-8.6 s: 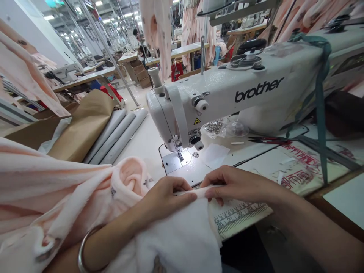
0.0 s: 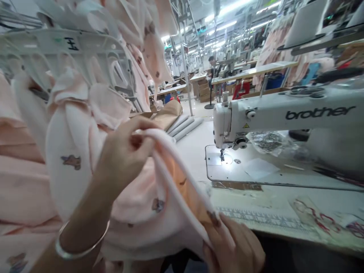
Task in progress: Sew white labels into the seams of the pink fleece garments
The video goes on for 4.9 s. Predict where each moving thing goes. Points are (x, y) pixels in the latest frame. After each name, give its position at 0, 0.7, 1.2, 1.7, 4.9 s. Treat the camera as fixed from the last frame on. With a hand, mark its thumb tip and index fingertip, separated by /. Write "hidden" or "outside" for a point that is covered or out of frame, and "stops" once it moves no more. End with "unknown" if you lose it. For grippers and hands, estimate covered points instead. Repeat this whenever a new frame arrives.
pink fleece garment with bear print: (142, 201) (162, 176) (166, 163) (172, 156) (165, 150)
left hand: (151, 140)/(158, 132) (209, 168)/(213, 164) (214, 182)/(215, 182) (232, 187)/(231, 183) (219, 151)/(217, 153)
right hand: (210, 235)/(204, 220) (239, 193)/(233, 189) (248, 200)/(246, 203) (240, 185)/(244, 187) unknown

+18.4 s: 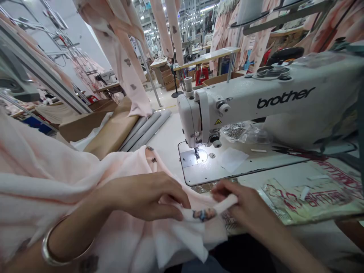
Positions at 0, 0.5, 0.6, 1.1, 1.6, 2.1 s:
pink fleece garment with bear print: (91, 182) (108, 194) (110, 195) (117, 195) (125, 190) (126, 189)
left hand: (183, 212)/(191, 209) (206, 234)/(207, 227) (204, 225)/(201, 220) (210, 218)/(209, 209) (215, 204)/(205, 209) (206, 200)/(204, 203)
right hand: (222, 197)/(214, 196) (233, 248)/(223, 245) (233, 234)/(226, 239) (229, 214)/(227, 216) (220, 207)/(222, 203) (223, 200)/(216, 192)

